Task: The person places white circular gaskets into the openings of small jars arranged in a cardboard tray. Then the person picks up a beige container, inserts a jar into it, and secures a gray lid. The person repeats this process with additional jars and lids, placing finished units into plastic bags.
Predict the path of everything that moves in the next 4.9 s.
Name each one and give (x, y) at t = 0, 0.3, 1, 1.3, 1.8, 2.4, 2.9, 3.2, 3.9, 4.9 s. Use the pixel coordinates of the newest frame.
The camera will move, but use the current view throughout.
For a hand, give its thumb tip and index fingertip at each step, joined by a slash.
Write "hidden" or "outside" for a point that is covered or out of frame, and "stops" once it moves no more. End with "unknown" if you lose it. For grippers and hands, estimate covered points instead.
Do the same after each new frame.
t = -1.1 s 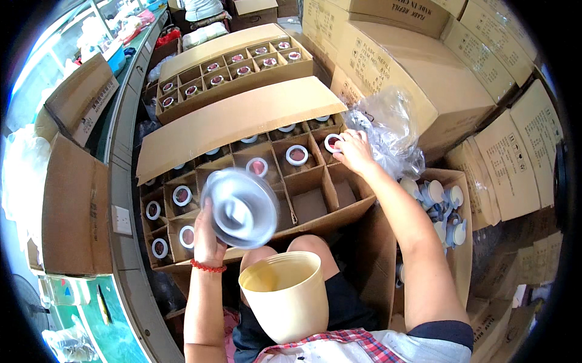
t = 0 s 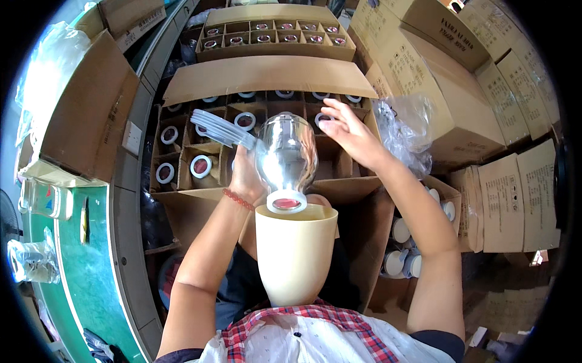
gray round plastic lid: (224, 130) (223, 137) (222, 151) (230, 153) (273, 147) (288, 139) (292, 203) (290, 206) (288, 213) (291, 211)
silver glass flask liner: (286, 159) (288, 176) (285, 219) (285, 218) (294, 217) hidden hidden hidden hidden hidden
left hand: (247, 135)/(281, 134) (255, 149)/(274, 143) (210, 179)/(216, 168) (217, 181)/(220, 164) (243, 167)/(243, 148) (298, 203)/(308, 190) (253, 200)/(269, 190) (253, 208)/(268, 204) (252, 215)/(270, 215) (254, 208)/(273, 219)
right hand: (321, 129)/(320, 106) (301, 151)/(292, 139) (302, 228)/(291, 211) (297, 227)/(296, 213) (318, 142)/(289, 142) (318, 155)/(294, 149) (327, 211)/(302, 201) (330, 210)/(304, 209) (325, 221)/(306, 216) (311, 229)/(306, 223)

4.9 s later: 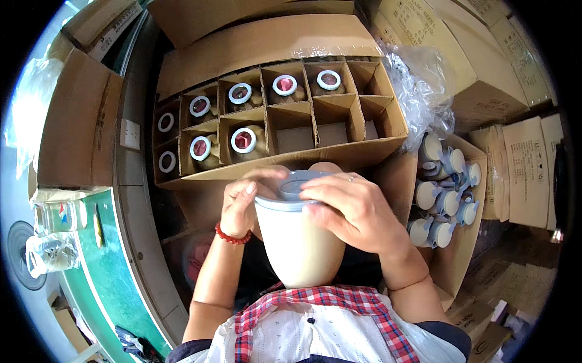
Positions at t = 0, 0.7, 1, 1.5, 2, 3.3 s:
gray round plastic lid: (293, 190) (300, 189) (327, 189) (329, 184) (336, 189) (312, 193)
beige plastic container: (301, 240) (302, 239) (313, 237) (317, 242) (320, 242) (305, 241)
left hand: (251, 190)/(275, 199) (253, 185)/(278, 183) (312, 207)/(312, 203) (340, 210)/(339, 196) (336, 204)/(332, 188) (288, 211)/(295, 201)
right hand: (314, 210)/(310, 202) (336, 162)/(309, 163) (319, 157)/(299, 174) (300, 149)/(282, 172) (303, 145)/(285, 169) (299, 147)/(276, 172)

